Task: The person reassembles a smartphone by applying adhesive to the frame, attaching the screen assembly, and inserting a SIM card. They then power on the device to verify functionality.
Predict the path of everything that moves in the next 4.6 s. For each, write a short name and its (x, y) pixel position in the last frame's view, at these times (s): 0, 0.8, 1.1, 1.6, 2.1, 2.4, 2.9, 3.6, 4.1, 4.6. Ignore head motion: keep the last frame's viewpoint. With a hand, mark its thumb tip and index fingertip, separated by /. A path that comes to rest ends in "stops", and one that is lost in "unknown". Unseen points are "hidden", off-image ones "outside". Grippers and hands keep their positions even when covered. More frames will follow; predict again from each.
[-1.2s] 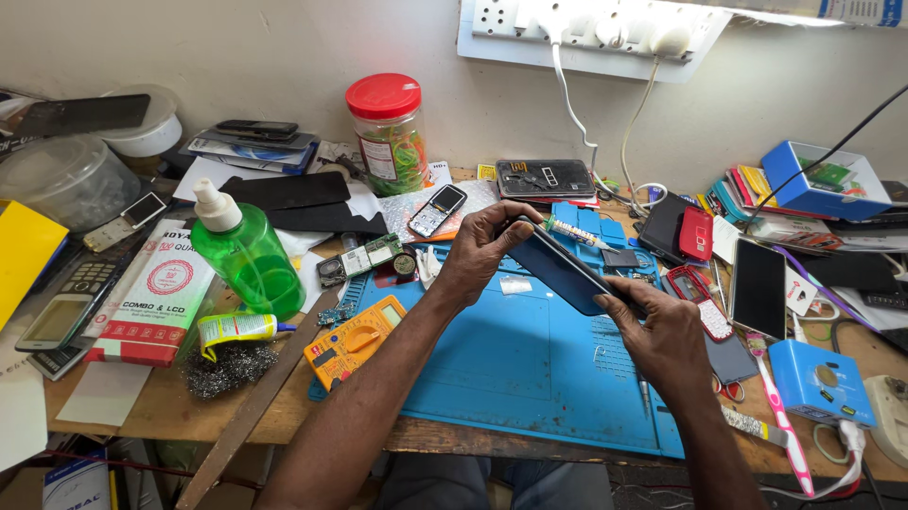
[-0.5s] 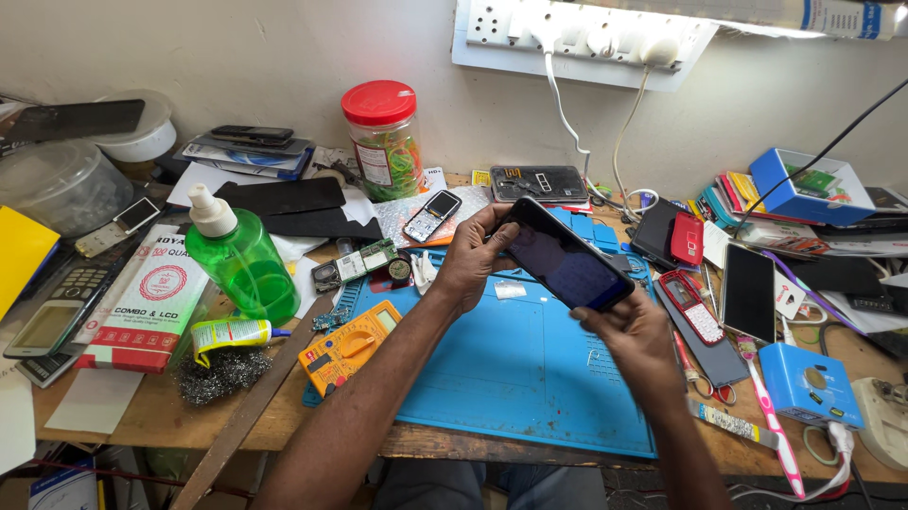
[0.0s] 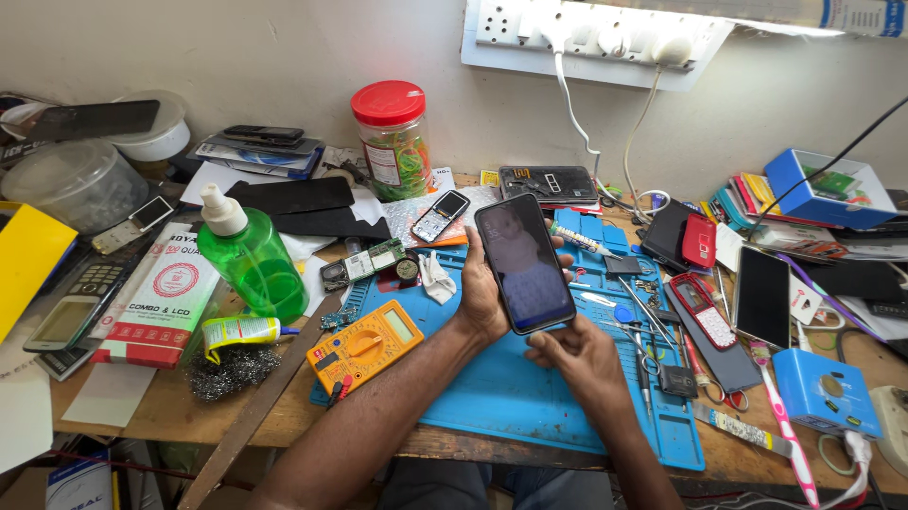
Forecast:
dark touchscreen smartphone: (524, 264) (522, 288) (528, 289) (529, 291) (529, 290) (527, 288) (528, 292) (532, 292) (517, 298) (543, 257)
left hand: (466, 222)/(547, 218) (486, 226)/(555, 240) (489, 227)/(558, 242) (489, 228)/(557, 248) (489, 227)/(556, 245) (490, 227)/(558, 251) (490, 228)/(554, 245) (492, 228)/(556, 244) (499, 237)/(556, 247) (477, 225)/(540, 231)
right hand: (534, 335)/(540, 321) (566, 342)/(599, 309) (570, 343)/(602, 308) (570, 343)/(601, 309) (570, 344)/(601, 309) (572, 342)/(603, 308) (571, 345)/(603, 310) (564, 347)/(596, 307) (489, 311)/(523, 242) (474, 366)/(511, 283)

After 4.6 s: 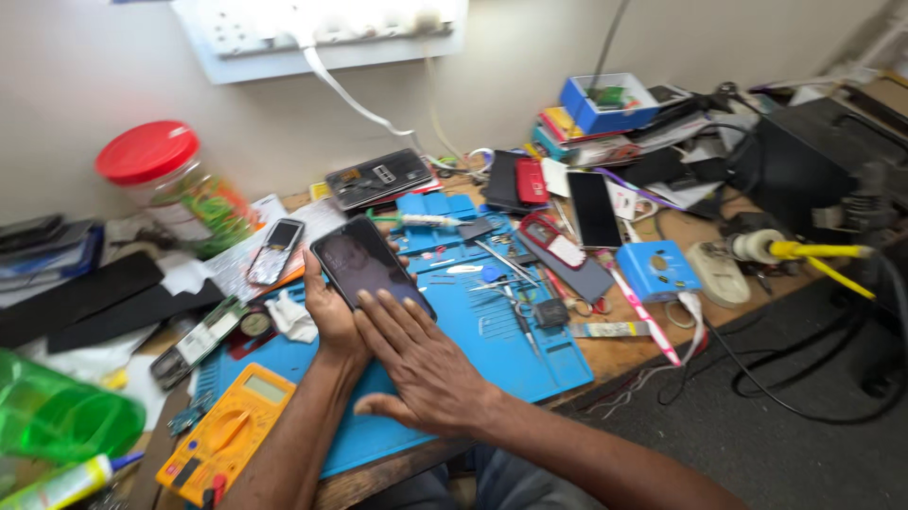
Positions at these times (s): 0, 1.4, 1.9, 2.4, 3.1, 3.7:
dark touchscreen smartphone: (366, 269) (669, 160) hidden hidden (632, 168) (632, 168)
black phone back cover: (505, 181) (505, 181) (505, 181) (505, 181) (500, 173) (550, 123)
left hand: (307, 254)/(375, 235) (383, 254)/(396, 232) (467, 304)/(464, 284) (456, 292)/(454, 272) (452, 291)/(446, 277) (446, 283)/(442, 267)
right hand: (356, 397)/(362, 300) (702, 168)/(685, 172) unknown

